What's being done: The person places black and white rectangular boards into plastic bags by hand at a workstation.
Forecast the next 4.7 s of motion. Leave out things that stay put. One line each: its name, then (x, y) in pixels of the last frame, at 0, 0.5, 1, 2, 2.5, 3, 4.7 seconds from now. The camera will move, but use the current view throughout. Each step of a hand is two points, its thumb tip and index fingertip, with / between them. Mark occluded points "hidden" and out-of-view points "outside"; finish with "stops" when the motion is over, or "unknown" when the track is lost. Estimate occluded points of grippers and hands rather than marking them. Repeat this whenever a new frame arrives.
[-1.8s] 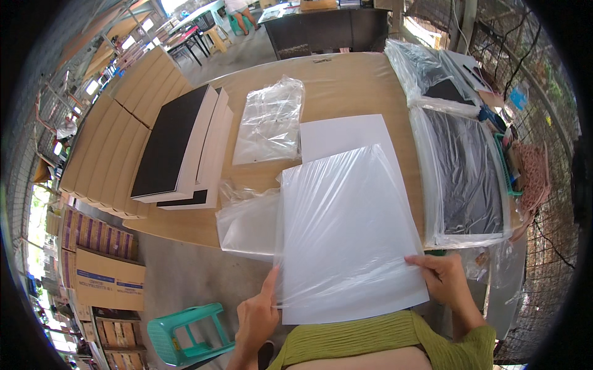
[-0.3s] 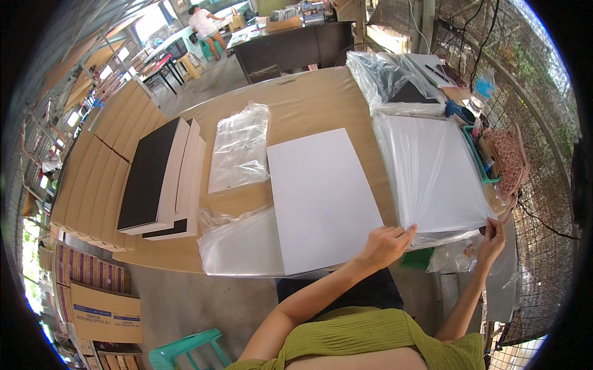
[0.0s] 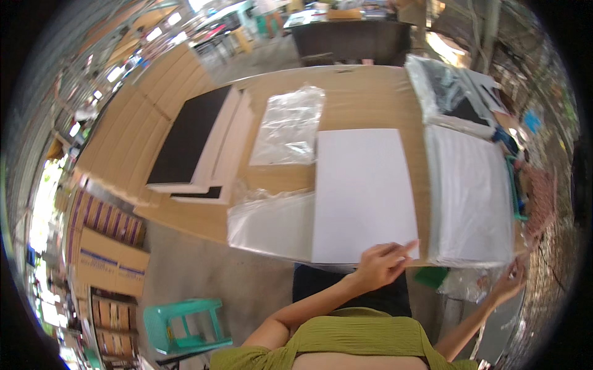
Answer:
clear plastic bag: (271, 226) (271, 226) (268, 238) (262, 235) (262, 231) (259, 232) (342, 273)
left hand: (403, 257)/(410, 241) (249, 234)/(246, 230) (249, 226)/(242, 223) (262, 228)/(255, 222) (254, 228)/(245, 216) (238, 238)/(231, 232) (263, 277)/(282, 280)
right hand: (516, 263)/(520, 257) (422, 200)/(419, 195) (355, 224)/(349, 220) (310, 287)/(312, 286) (331, 291)/(334, 290) (310, 233)/(301, 225) (402, 283)/(374, 290)

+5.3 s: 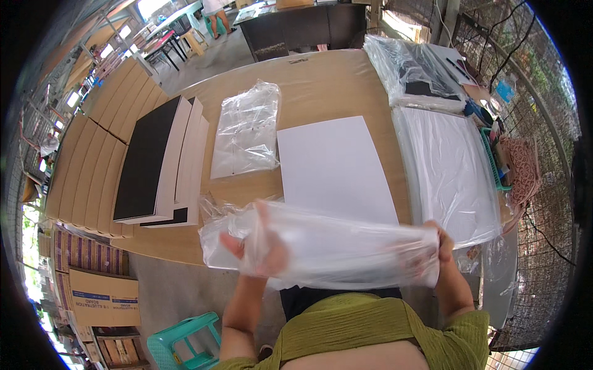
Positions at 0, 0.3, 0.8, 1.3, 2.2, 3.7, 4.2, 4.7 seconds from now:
black and white board: (335, 180) (335, 180) (339, 199) (304, 161) (322, 209) (453, 176) stops
clear plastic bag: (341, 250) (342, 261) (345, 272) (303, 169) (316, 189) (454, 178) stops
clear plastic bag: hidden hidden hidden hidden (225, 239) (225, 239) (247, 242) (254, 245)
left hand: (250, 252)/(276, 240) (290, 263)/(282, 242) (282, 288)/(278, 251) (129, 223)/(141, 147) (264, 265)/(251, 236) (411, 253)/(419, 226) (259, 249)/(251, 244) (210, 251)/(207, 244)
right hand: (437, 246)/(423, 246) (405, 240)/(406, 227) (412, 249)/(410, 235) (481, 137)/(471, 111) (397, 227)/(381, 205) (504, 236)/(504, 227) (380, 211)/(369, 205) (281, 236)/(269, 236)

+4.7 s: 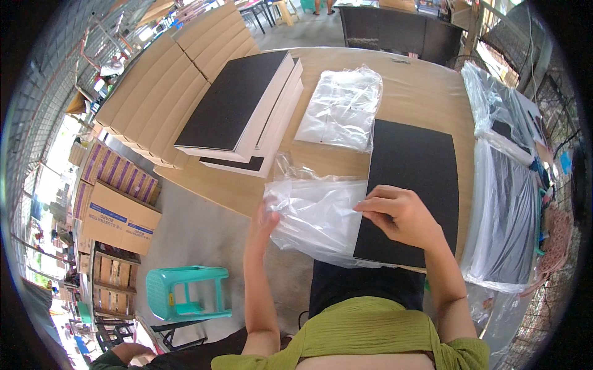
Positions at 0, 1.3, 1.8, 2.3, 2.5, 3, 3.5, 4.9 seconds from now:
black and white board: (410, 180) (410, 180) (410, 180) (410, 180) (410, 180) (416, 190) (411, 207) (396, 231)
clear plastic bag: (315, 217) (327, 275) (358, 250) (372, 245) (402, 243) (403, 264) (410, 268) (397, 172)
left hand: (272, 208)/(269, 201) (318, 278)/(332, 285) (310, 243)/(334, 228) (277, 203)/(304, 195) (323, 232)/(336, 227) (348, 248)/(355, 228) (337, 248)/(347, 199) (357, 210)/(340, 176)
right hand: (370, 213)/(361, 209) (349, 258)/(343, 262) (451, 280)/(440, 281) (449, 273)/(435, 276) (464, 257)/(460, 256) (451, 264)/(456, 248) (469, 262)/(473, 244) (450, 214)/(465, 186)

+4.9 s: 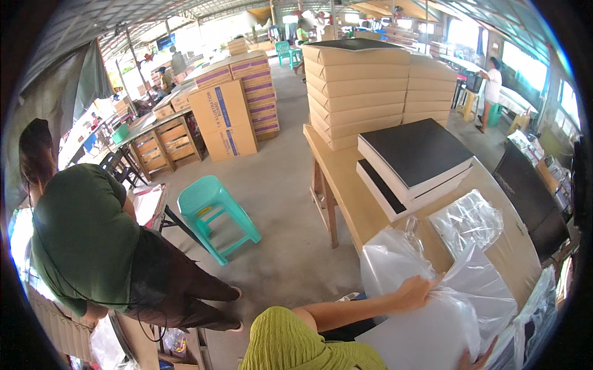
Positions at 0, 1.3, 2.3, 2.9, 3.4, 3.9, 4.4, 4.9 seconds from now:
black and white board: (431, 333) (473, 339) outside stops
clear plastic bag: (474, 296) (475, 337) outside stops
clear plastic bag: hidden (410, 272) (410, 272) (405, 274) (409, 278) (405, 325) (424, 345) (430, 342)
left hand: (427, 298)/(441, 268) (386, 349)/(410, 343) (399, 289)/(407, 284) (384, 254)/(384, 246) (398, 254)/(402, 246) (373, 294)/(372, 311) (406, 303)/(403, 322) (404, 290)/(411, 294)
right hand: (470, 349)/(491, 339) outside unknown

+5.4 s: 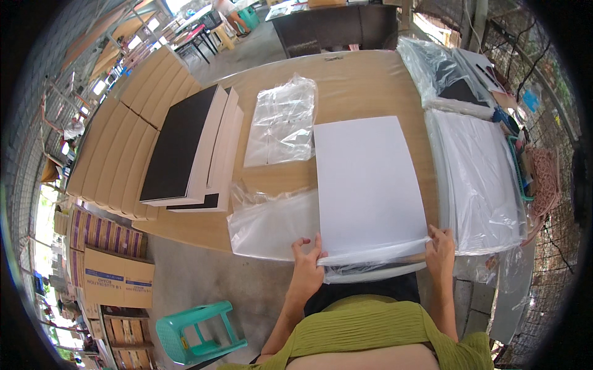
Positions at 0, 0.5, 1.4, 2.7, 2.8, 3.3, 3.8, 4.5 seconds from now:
black and white board: (369, 187) (358, 216) (370, 170) (411, 183) (454, 166) (478, 178) stops
clear plastic bag: (372, 259) (360, 275) (364, 120) (411, 184) (454, 168) (478, 180) stops
clear plastic bag: hidden hidden hidden (277, 229) (277, 229) (277, 229) (274, 233) (265, 240)
left hand: (314, 262)/(319, 235) (294, 266)/(291, 230) (295, 186)/(269, 151) (361, 272)/(366, 259) (401, 253)/(411, 237) (446, 255)/(458, 237) (258, 241)/(249, 228) (249, 242)/(231, 231)
right hand: (431, 244)/(432, 228) (441, 248)/(438, 242) (440, 152)/(445, 122) (479, 260)/(475, 244) (502, 251)/(503, 234) (525, 239)/(527, 228) (462, 198)/(459, 189) (261, 237)/(257, 232)

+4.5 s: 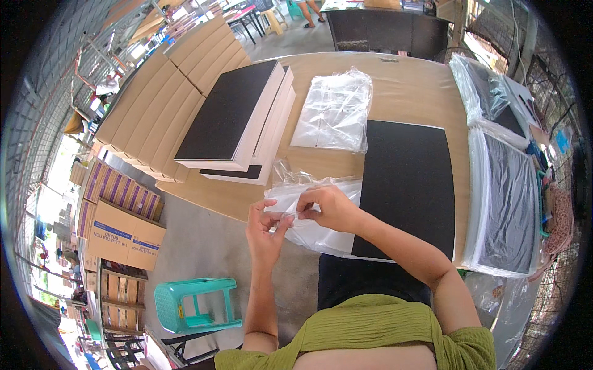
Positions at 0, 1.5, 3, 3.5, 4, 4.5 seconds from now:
black and white board: (408, 185) (408, 185) (400, 210) (438, 153) (417, 111) (427, 105)
clear plastic bag: (313, 217) (390, 269) (400, 286) (460, 159) (430, 96) (445, 75)
left hand: (291, 218)/(274, 204) (302, 242)/(323, 247) (345, 272)/(354, 225) (296, 114)/(314, 84) (349, 116)/(349, 108) (361, 36)/(339, 12)
right hand: (305, 214)/(303, 209) (449, 242)/(437, 235) (446, 286)/(452, 270) (547, 164)/(532, 171) (483, 144)/(473, 135) (526, 82)/(518, 65)

